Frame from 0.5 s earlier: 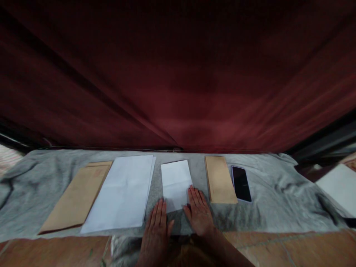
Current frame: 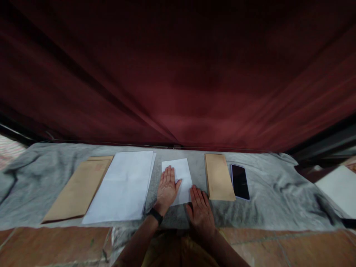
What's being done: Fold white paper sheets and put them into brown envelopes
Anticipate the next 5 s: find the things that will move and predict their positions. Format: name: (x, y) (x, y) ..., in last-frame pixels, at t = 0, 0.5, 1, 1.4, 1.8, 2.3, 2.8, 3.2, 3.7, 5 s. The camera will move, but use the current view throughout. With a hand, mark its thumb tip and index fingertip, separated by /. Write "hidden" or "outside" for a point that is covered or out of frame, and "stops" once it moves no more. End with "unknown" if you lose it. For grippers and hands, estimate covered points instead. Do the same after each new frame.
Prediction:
folded white paper sheet: (177, 181) (177, 180) (176, 181) (177, 181) (177, 181) (177, 180) (177, 184) (177, 190) stops
left hand: (180, 181)/(173, 169) (180, 203)/(182, 188) (167, 218)/(165, 201) (171, 213)/(173, 200) (168, 211)/(174, 199) (165, 210)/(177, 197) (164, 213)/(175, 202) (179, 210)/(178, 193) (177, 185)/(171, 172) (174, 221)/(177, 204)
right hand: (187, 206)/(191, 190) (190, 208)/(192, 192) (190, 208)/(192, 193) (188, 208)/(185, 194) (188, 211)/(188, 195) (189, 209)/(189, 194) (190, 208)/(182, 198) (190, 216)/(180, 204) stops

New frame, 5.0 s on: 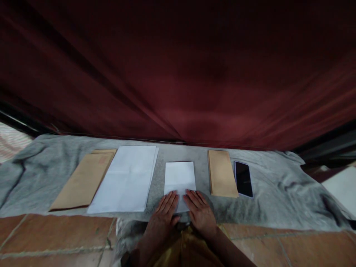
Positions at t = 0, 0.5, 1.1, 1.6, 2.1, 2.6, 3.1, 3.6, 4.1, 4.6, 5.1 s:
folded white paper sheet: (180, 185) (181, 185) (180, 186) (180, 181) (180, 179) (180, 177) (180, 176) (180, 174) stops
left hand: (177, 215)/(180, 198) (164, 212)/(173, 199) (161, 215)/(174, 199) (168, 203)/(170, 200) (166, 192)/(167, 193) (166, 186)/(167, 187) (166, 181)/(165, 181) (166, 175)/(165, 174) (167, 177)/(165, 173) stops
right hand: (191, 210)/(183, 197) (193, 211)/(183, 197) (186, 214)/(182, 198) (196, 202)/(191, 199) (195, 191)/(195, 190) (193, 184)/(194, 185) (192, 179)/(194, 179) (191, 173)/(194, 170) (191, 169)/(193, 168) (190, 167)/(194, 166) (192, 167)/(196, 164)

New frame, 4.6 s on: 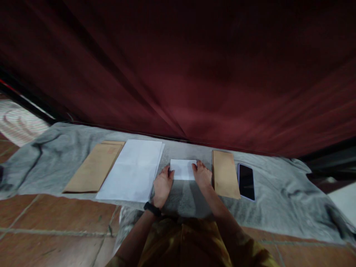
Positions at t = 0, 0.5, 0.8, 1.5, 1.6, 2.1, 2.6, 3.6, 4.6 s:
left hand: (172, 172)/(169, 167) (173, 172)/(170, 168) (172, 172)/(172, 168) (185, 175)/(181, 163) (184, 175)/(179, 163) (184, 180)/(184, 167) (191, 197)/(192, 182) (188, 201)/(187, 183) (180, 175)/(180, 162)
right hand: (194, 165)/(198, 164) (196, 165)/(200, 163) (181, 174)/(180, 166) (188, 177)/(187, 166) (189, 177)/(191, 166) (195, 177)/(197, 167) (181, 175)/(179, 167) (195, 180)/(196, 168) (187, 177)/(188, 167)

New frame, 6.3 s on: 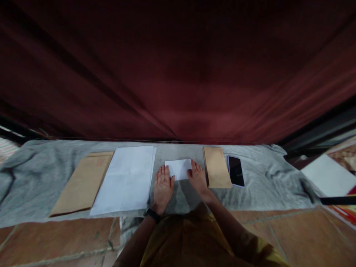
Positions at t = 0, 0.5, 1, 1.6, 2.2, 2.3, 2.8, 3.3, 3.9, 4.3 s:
folded white paper sheet: (179, 170) (178, 170) (178, 173) (178, 176) stops
left hand: (173, 178)/(167, 166) (170, 176)/(164, 165) (176, 172)/(175, 171) (167, 176)/(162, 167) (181, 194)/(183, 181) (179, 195)/(183, 183) (173, 196)/(170, 182) (187, 181)/(185, 170) (173, 185)/(172, 172) (174, 184)/(171, 172)
right hand: (190, 171)/(191, 161) (188, 166)/(187, 167) (180, 182)/(176, 172) (192, 178)/(189, 178) (181, 180)/(179, 172) (176, 183)/(174, 173) (185, 184)/(189, 172) (189, 185)/(188, 172) (177, 190)/(176, 178) (184, 193)/(186, 180)

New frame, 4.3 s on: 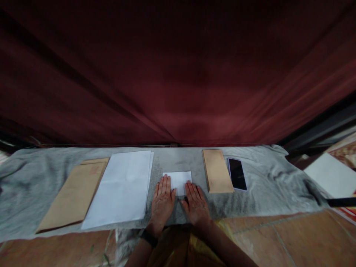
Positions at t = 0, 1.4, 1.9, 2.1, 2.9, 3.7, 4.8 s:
left hand: (173, 191)/(169, 177) (180, 195)/(180, 181) (180, 195)/(180, 181) (180, 195)/(181, 181) (166, 182)/(161, 170) (177, 198)/(179, 184) (181, 209)/(179, 192)
right hand: (184, 200)/(186, 186) (187, 192)/(187, 180) (188, 177)/(187, 169) (189, 174)/(186, 171) (188, 181)/(186, 170) (182, 192)/(181, 181) (195, 213)/(194, 197)

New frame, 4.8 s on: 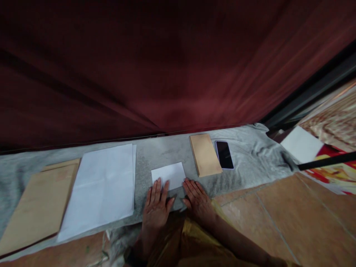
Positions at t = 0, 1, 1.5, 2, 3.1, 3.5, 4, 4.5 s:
left hand: (172, 198)/(167, 183) (177, 204)/(177, 189) (175, 204)/(173, 190) (177, 185)/(172, 170) (176, 184)/(173, 171) (173, 185)/(172, 172) (168, 187)/(164, 173) (175, 192)/(173, 178)
right hand: (186, 199)/(183, 185) (202, 202)/(197, 194) (176, 190)/(171, 179) (178, 189)/(172, 178) (178, 180)/(175, 168) (177, 179)/(175, 167) (176, 178)/(175, 166) (184, 170)/(183, 162)

